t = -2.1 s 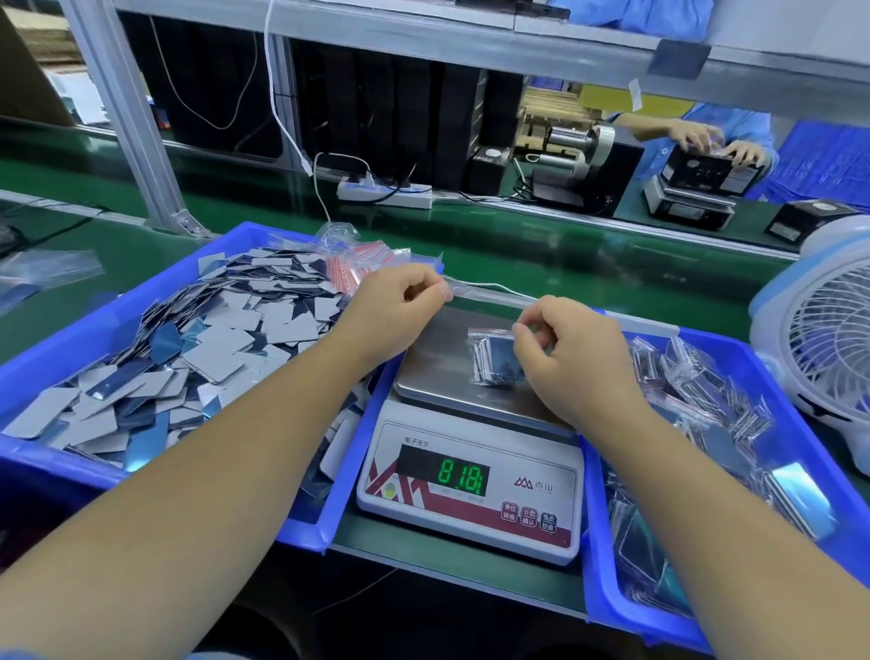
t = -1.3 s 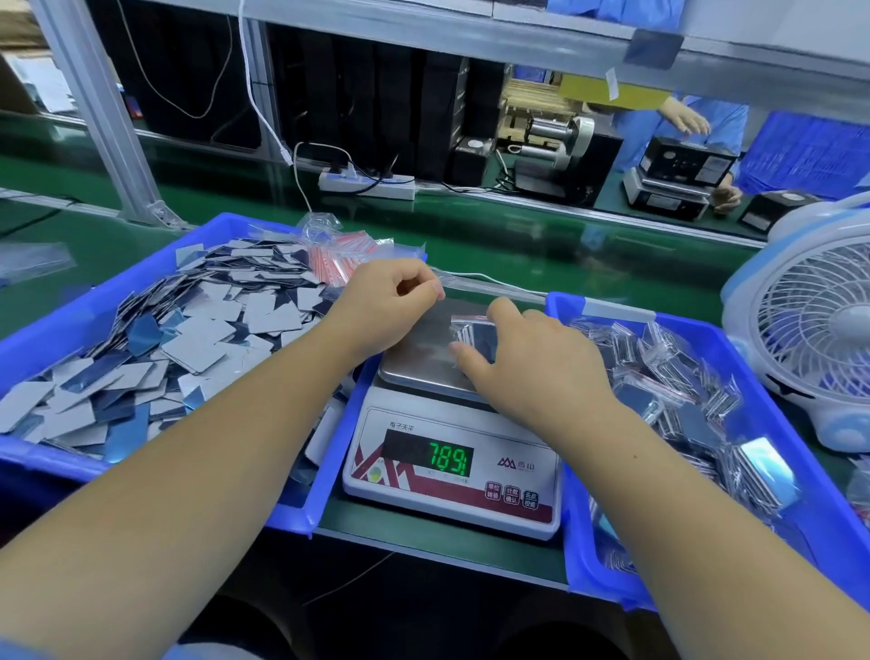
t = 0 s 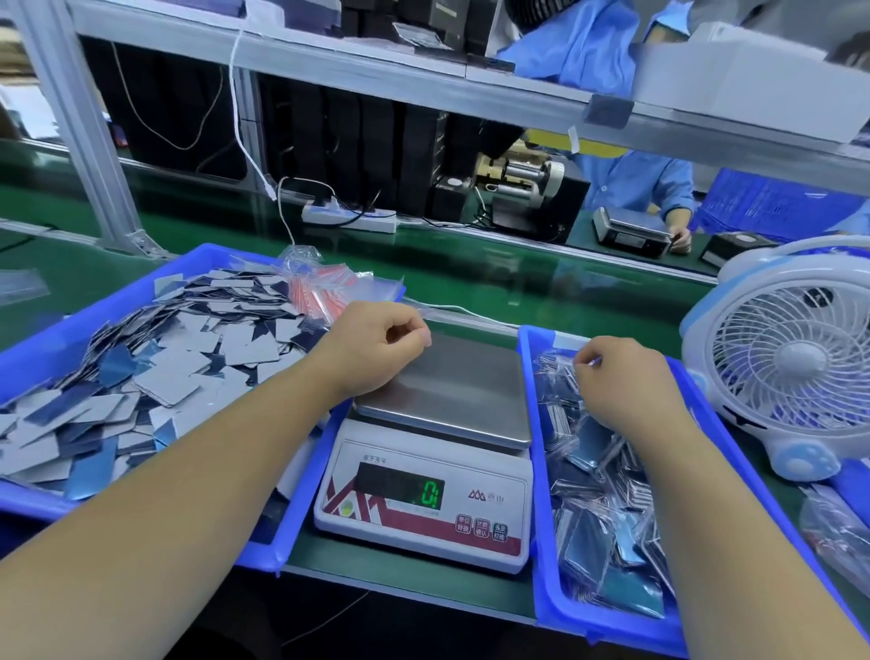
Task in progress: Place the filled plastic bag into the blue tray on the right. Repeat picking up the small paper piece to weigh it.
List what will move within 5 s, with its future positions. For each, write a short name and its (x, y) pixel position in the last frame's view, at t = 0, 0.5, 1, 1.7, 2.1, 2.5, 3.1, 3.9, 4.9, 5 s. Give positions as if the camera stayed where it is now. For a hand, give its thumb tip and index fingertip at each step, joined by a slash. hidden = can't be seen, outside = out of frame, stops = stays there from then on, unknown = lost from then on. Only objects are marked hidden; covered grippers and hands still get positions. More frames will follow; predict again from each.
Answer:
bunch of small blue and grey paper pieces: hidden hidden hidden hidden (313, 369) (299, 330) (306, 287) (449, 374) (436, 381) (436, 381)
left hand: (420, 333)/(424, 349) (344, 287)/(356, 291) (320, 388)/(321, 351) (312, 398)/(305, 340) (314, 390)/(295, 359) (310, 324)/(286, 313) (305, 284)/(299, 286) (450, 366)/(447, 351) (384, 311)/(399, 318) (373, 320)/(390, 313)
right hand: (590, 365)/(573, 371) (460, 332)/(445, 336) (426, 357)/(410, 356) (438, 351)/(422, 352) (437, 350)/(423, 355) (435, 352)/(421, 356) (436, 353)/(422, 359) (481, 350)/(471, 354) (484, 352)/(474, 362) (480, 353)/(469, 365)

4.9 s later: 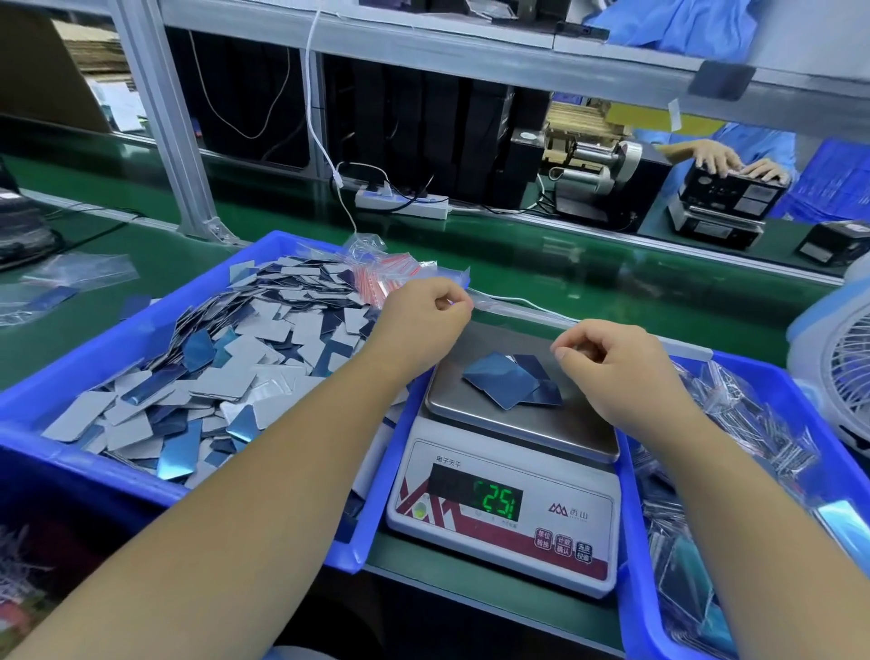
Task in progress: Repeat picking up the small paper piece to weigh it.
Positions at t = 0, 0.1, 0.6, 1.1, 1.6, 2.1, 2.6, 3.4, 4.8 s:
left hand: (456, 303)/(472, 311) (444, 312)/(461, 306) (402, 377)/(399, 351) (400, 373)/(388, 359) (392, 412)/(390, 389) (387, 421)/(402, 381) (397, 406)/(396, 377) (541, 360)/(525, 349) (510, 388)/(534, 345)
right hand: (564, 351)/(554, 362) (560, 353)/(550, 365) (552, 353)/(541, 366) (552, 352)/(540, 365) (548, 355)/(540, 367) (547, 358)/(541, 372) (548, 359)/(540, 372) (578, 344)/(568, 355) (510, 406)/(511, 350)

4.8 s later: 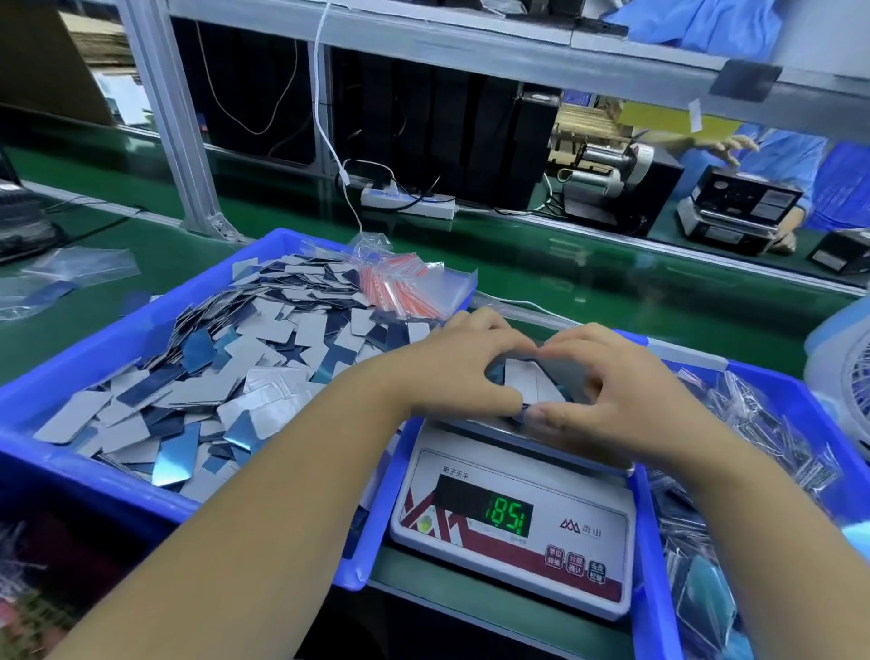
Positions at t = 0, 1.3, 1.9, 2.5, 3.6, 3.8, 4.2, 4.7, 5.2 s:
bunch of small blue and grey paper pieces: (531, 386) (540, 380) (547, 365) (545, 373) (585, 346) (581, 351) (556, 368) (543, 371) (531, 367)
left hand: (521, 398)/(546, 353) (531, 386)/(528, 387) (538, 421)/(535, 372) (522, 409)/(536, 379) (539, 430)/(525, 394) (528, 403)/(512, 382) (538, 399)/(512, 353) (537, 389)/(518, 382) (542, 400)/(532, 380)
right hand: (522, 417)/(522, 358) (536, 407)/(536, 398) (547, 378)/(566, 388) (541, 384)/(560, 389) (579, 364)/(599, 373) (569, 367)/(593, 377) (551, 390)/(554, 389) (524, 393)/(545, 380) (547, 390)/(550, 377)

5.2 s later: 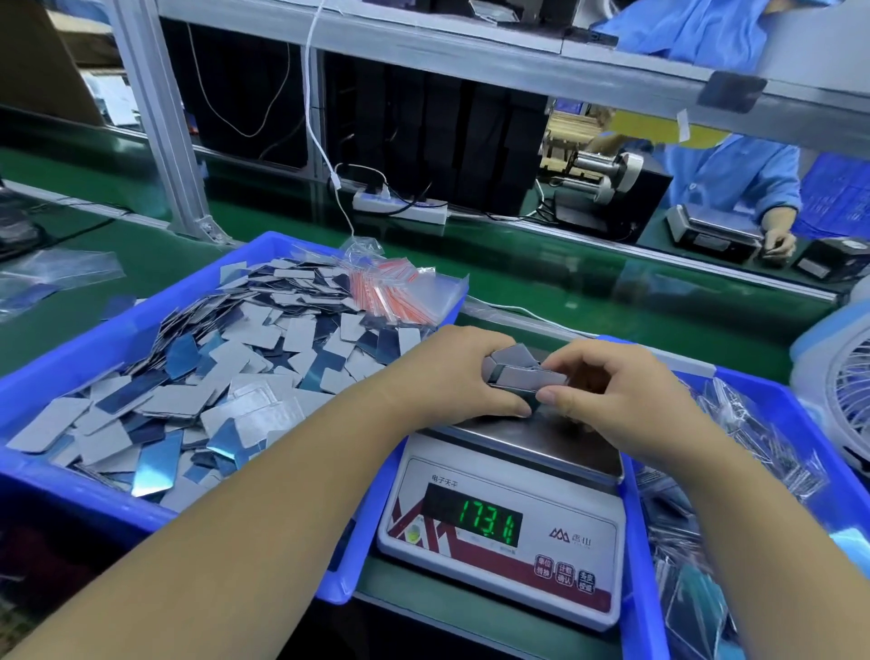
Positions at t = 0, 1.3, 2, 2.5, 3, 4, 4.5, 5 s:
bunch of small blue and grey paper pieces: (521, 374) (520, 374) (521, 372) (523, 370) (543, 364) (531, 366) (532, 368) (527, 376)
left hand: (532, 407)/(521, 387) (516, 399)/(513, 372) (528, 398)/(517, 350) (523, 402)/(513, 343) (542, 412)/(532, 312) (525, 399)/(500, 349) (512, 390)/(525, 375) (522, 392)/(516, 385)
right hand: (536, 397)/(540, 384) (551, 377)/(552, 379) (536, 400)/(505, 367) (520, 391)/(519, 385) (530, 384)/(538, 377) (523, 378)/(530, 377) (517, 393)/(516, 373) (528, 374)/(536, 364)

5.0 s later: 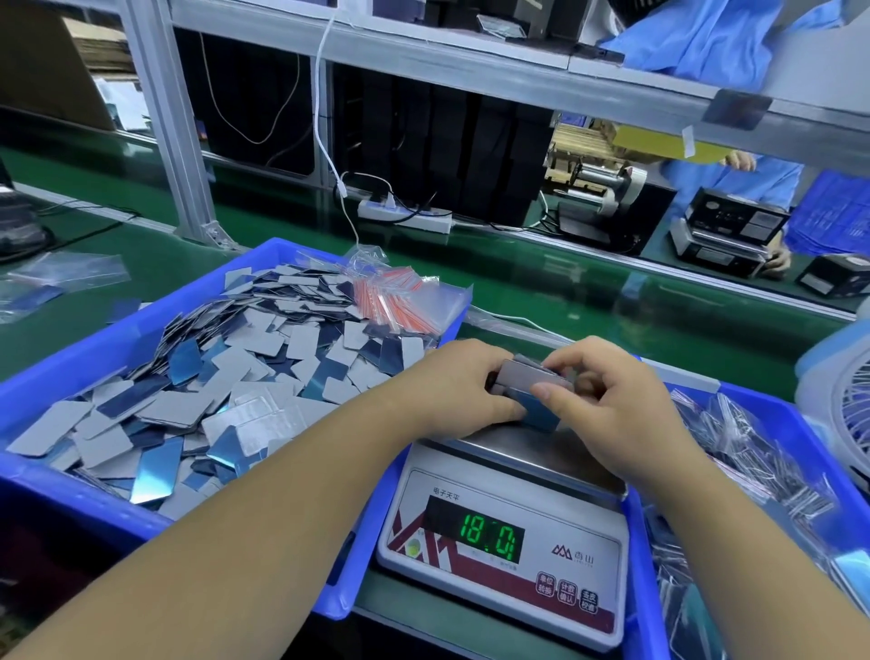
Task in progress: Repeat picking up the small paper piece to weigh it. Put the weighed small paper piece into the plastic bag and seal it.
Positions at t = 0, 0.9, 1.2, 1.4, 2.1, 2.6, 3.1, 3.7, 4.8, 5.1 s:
bunch of small blue and grey paper pieces: (531, 389) (536, 397) (533, 405) (532, 402) (531, 404) (530, 404) (529, 396) (553, 397) (534, 399) (532, 397)
left hand: (525, 405)/(519, 398) (522, 408)/(533, 383) (510, 418)/(518, 366) (514, 412)/(521, 369) (515, 410)/(527, 388) (511, 408)/(526, 385) (513, 403)/(529, 375) (552, 432)/(553, 354) (409, 338)/(432, 335) (419, 302)/(428, 294)
right hand: (532, 387)/(540, 377) (563, 368)/(563, 363) (555, 391)/(544, 380) (569, 400)/(536, 386) (563, 377)/(538, 370) (569, 394)/(579, 405) (528, 408)/(537, 392) (537, 403)/(547, 385) (530, 412)/(531, 402) (531, 405)/(530, 400)

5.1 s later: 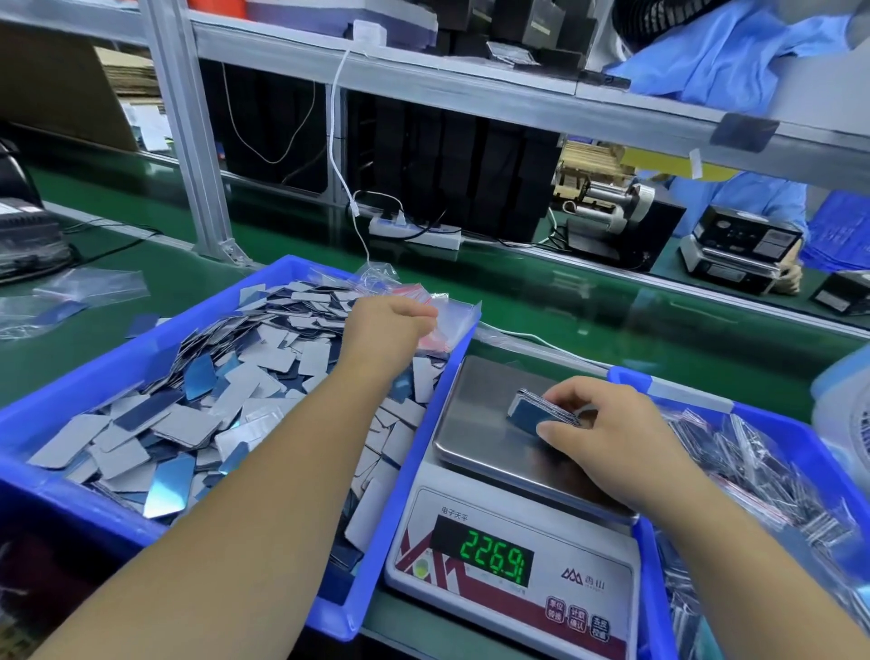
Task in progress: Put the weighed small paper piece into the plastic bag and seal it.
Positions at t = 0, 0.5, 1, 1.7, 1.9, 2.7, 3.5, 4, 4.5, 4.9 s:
bunch of small blue and grey paper pieces: (541, 415) (574, 369) (585, 360) (568, 367) (570, 365) (548, 418) (549, 399) (556, 378) (572, 361) (564, 367)
small clear zip bag: (428, 327) (540, 346) (538, 355) (516, 364) (506, 352) (479, 327) (472, 321) (487, 336) (502, 345) (498, 336)
left hand: (429, 319)/(438, 311) (526, 352)/(532, 337) (527, 335)/(497, 340) (548, 405)/(553, 404) (531, 388)/(537, 392) (503, 349)/(510, 345) (514, 317)/(498, 347) (530, 328)/(527, 359) (532, 347)/(536, 365) (537, 349)/(538, 369)
right hand: (540, 424)/(539, 419) (575, 378)/(562, 362) (588, 370)/(577, 356) (564, 384)/(566, 354) (573, 381)/(570, 354) (543, 428)/(545, 417) (543, 408)/(545, 392) (552, 392)/(556, 369) (564, 378)/(576, 353) (553, 384)/(563, 364)

